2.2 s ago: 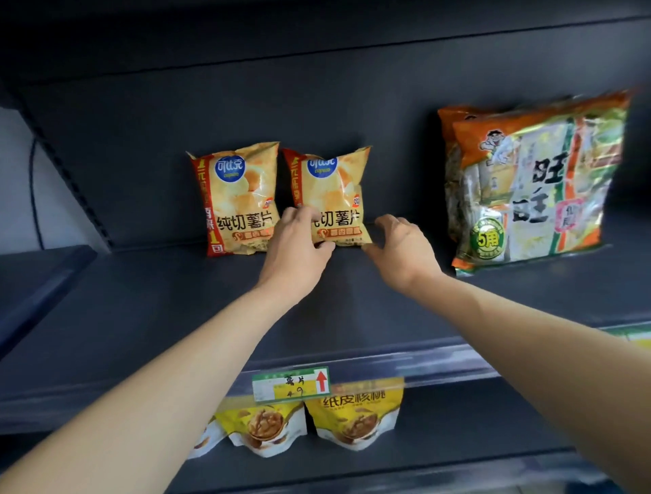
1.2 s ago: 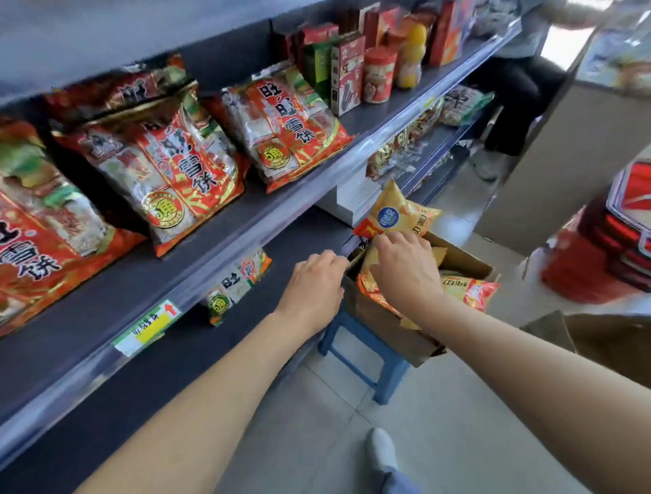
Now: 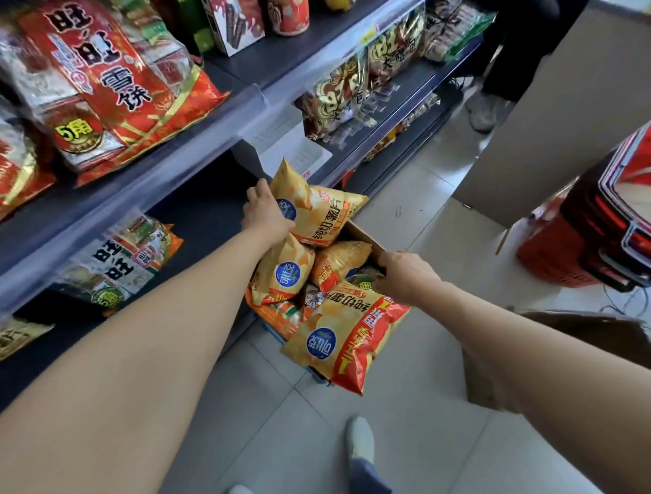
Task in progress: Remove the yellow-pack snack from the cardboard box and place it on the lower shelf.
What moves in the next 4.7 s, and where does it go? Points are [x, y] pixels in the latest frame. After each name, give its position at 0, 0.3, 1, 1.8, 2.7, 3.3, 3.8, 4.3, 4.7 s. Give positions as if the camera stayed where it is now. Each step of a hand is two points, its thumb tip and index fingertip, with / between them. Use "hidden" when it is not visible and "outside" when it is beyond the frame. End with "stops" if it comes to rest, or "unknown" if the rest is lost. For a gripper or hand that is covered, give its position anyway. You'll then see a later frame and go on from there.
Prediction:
yellow potato chip bag: [313, 209] [313, 210] [326, 194] [219, 255] outside outside outside outside outside
yellow potato chip bag: [344, 334] [342, 334] [341, 337] [335, 344] [56, 405] outside outside outside outside
left hand: [293, 223]/[264, 182] [297, 220]/[266, 183] [306, 195]/[294, 187] [194, 241]/[172, 238] outside outside outside outside outside
right hand: [374, 281]/[379, 271] [361, 302]/[363, 279] [338, 305]/[338, 278] [325, 311]/[320, 302] [121, 315]/[115, 332] outside/[14, 422] outside/[10, 377] outside/[1, 327] outside/[9, 345]

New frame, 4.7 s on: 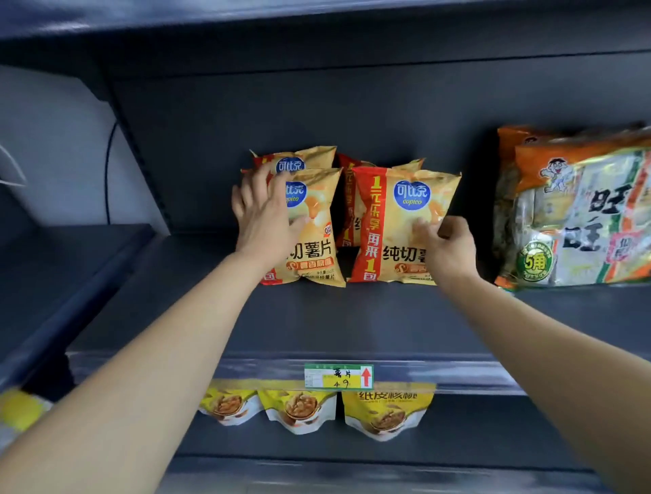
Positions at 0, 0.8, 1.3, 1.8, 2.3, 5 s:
yellow potato chip bag: [298, 227] [295, 225] [309, 204] stops
yellow potato chip bag: [400, 224] [390, 222] [413, 197] stops
left hand: [304, 213]/[283, 168] [296, 272]/[266, 212] [492, 268]/[506, 235] outside unknown
right hand: [421, 217]/[431, 221] [397, 257]/[437, 229] [513, 258]/[532, 235] outside unknown

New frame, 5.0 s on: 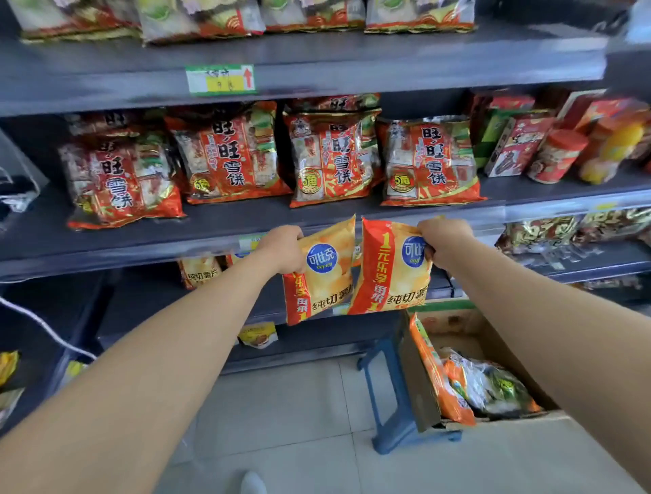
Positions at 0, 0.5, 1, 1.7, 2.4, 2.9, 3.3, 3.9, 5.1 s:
yellow potato chip bag: [319, 271] [242, 294] [194, 315] [194, 306] [203, 279] [202, 275] [203, 273] [195, 274] [199, 287]
yellow potato chip bag: [393, 267] [304, 280] [253, 302] [246, 290] [246, 273] [245, 278] [246, 279] [244, 282] [248, 277]
left hand: [304, 268]/[302, 246] [212, 294]/[216, 270] [158, 310]/[169, 289] [167, 303]/[168, 294] [181, 278]/[187, 268] [177, 278]/[180, 267] [182, 282]/[169, 262] [210, 287]/[209, 277] [417, 299]/[428, 298]
right hand: [418, 226]/[420, 225] [318, 237]/[324, 236] [270, 266]/[273, 272] [265, 264]/[267, 273] [256, 252]/[263, 257] [253, 259]/[258, 261] [251, 267]/[258, 261] [253, 276]/[256, 266] [456, 324]/[462, 320]

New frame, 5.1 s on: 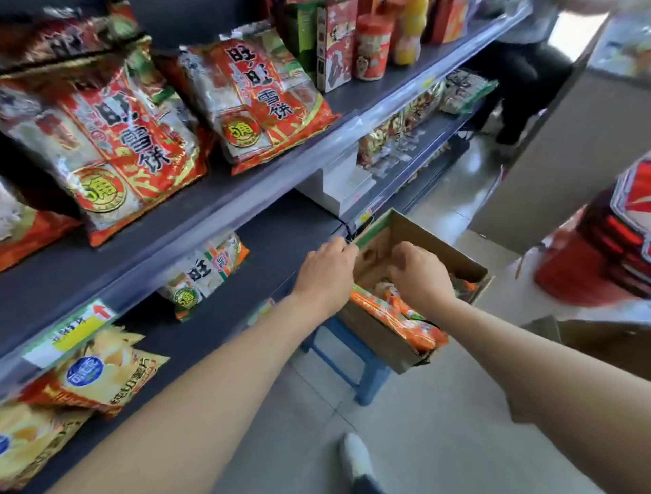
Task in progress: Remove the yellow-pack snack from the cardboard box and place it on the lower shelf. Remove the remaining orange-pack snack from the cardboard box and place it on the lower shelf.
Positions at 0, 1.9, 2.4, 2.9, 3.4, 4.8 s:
orange rice cracker pack: [402, 299] [449, 249] [421, 231] [330, 284] [282, 326] [214, 274]
left hand: [343, 264]/[351, 255] [418, 230]/[409, 229] [363, 182]/[392, 183] [256, 220]/[273, 224] [228, 315]/[134, 352] [196, 288]/[174, 290]
right hand: [394, 264]/[394, 255] [487, 264]/[487, 269] [474, 220]/[493, 180] [391, 273]/[382, 249] [311, 304]/[313, 272] [236, 264]/[240, 243]

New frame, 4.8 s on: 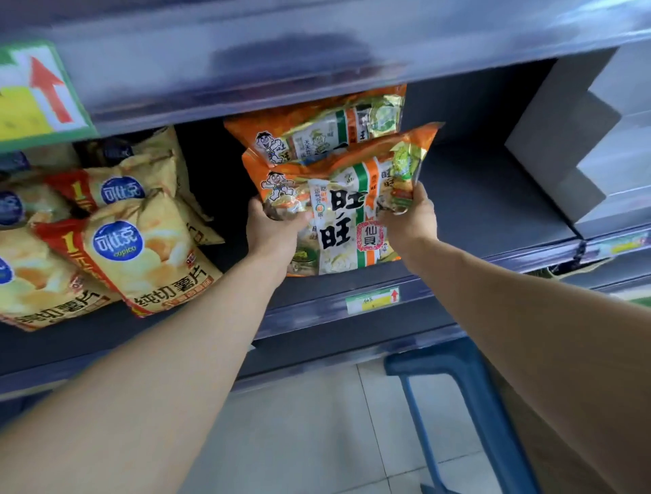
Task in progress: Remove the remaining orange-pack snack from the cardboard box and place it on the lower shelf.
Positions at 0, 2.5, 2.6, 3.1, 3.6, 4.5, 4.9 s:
orange rice cracker pack: [341, 209] [348, 197] stops
left hand: [308, 212]/[280, 201] outside outside unknown
right hand: [381, 210]/[402, 183] outside outside unknown

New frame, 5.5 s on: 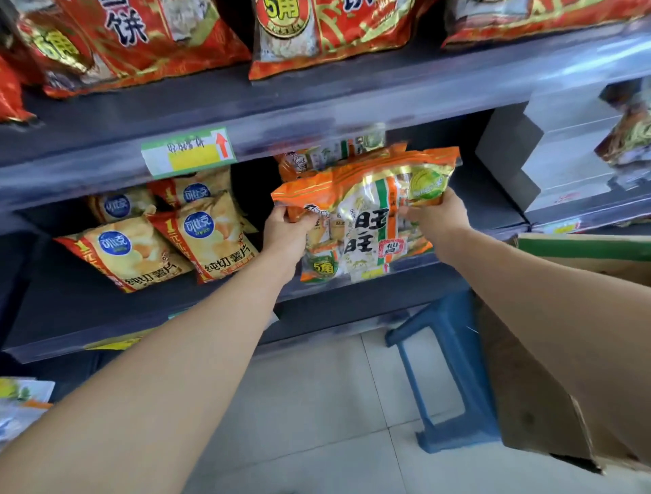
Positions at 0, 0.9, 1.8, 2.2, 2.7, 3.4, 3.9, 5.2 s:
orange rice cracker pack: [366, 217] [363, 214] [348, 208] [347, 193] [344, 196] [351, 197] stops
left hand: [319, 212]/[306, 202] [333, 246]/[310, 222] [325, 245]/[299, 209] [326, 231]/[299, 202] [327, 220]/[298, 202] [220, 248]/[206, 230] [163, 259]/[83, 254] [157, 271]/[76, 261]
right hand: [397, 207]/[413, 193] [392, 227]/[431, 203] [352, 244]/[393, 203] [350, 226]/[391, 185] [347, 220]/[387, 182] [248, 262]/[255, 223] [214, 273]/[242, 223] [206, 274]/[239, 227]

